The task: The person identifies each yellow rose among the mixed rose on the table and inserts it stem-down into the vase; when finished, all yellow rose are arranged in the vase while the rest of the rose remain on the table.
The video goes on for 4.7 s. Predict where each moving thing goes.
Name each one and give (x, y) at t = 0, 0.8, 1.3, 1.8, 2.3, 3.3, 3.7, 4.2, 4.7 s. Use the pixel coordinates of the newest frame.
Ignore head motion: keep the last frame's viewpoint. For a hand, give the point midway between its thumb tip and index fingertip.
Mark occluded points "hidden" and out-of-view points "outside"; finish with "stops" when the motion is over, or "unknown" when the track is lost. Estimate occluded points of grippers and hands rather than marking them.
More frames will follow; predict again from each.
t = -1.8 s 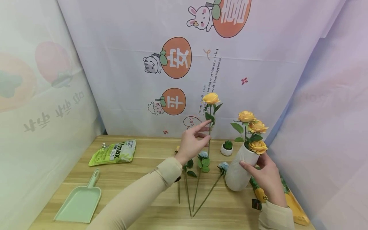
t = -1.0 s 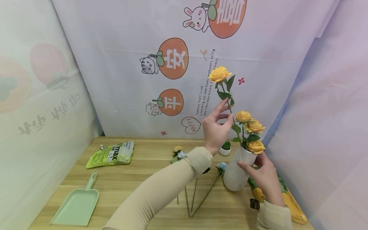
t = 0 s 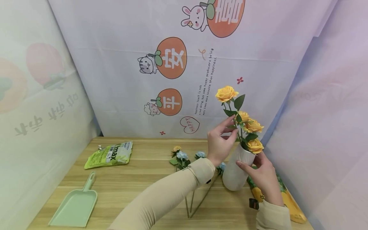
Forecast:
yellow rose: (233, 116) (234, 124) (236, 126) stops
yellow rose: (175, 161) (175, 161) (175, 161) (175, 161) (175, 161) (175, 161) (175, 161) (175, 161) (175, 172)
left hand: (240, 123) (243, 136) (245, 140) (245, 143) (241, 143) (199, 153) (184, 160) (183, 169) (184, 174)

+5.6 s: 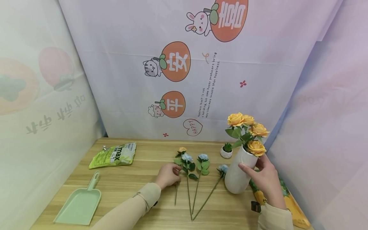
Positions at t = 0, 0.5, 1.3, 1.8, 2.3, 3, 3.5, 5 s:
yellow rose: (179, 168) (179, 164) (187, 143) (203, 130) (225, 112) (228, 102) (230, 109) (232, 128)
left hand: (185, 174) (185, 171) (192, 154) (208, 142) (231, 128) (240, 117) (243, 126) (244, 136)

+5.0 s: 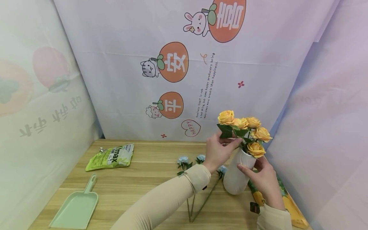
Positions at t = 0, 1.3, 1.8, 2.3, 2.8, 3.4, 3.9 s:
yellow rose: (231, 129) (240, 135) stops
left hand: (242, 136) (246, 145) (243, 148) (229, 151) (207, 153) (186, 159) unknown

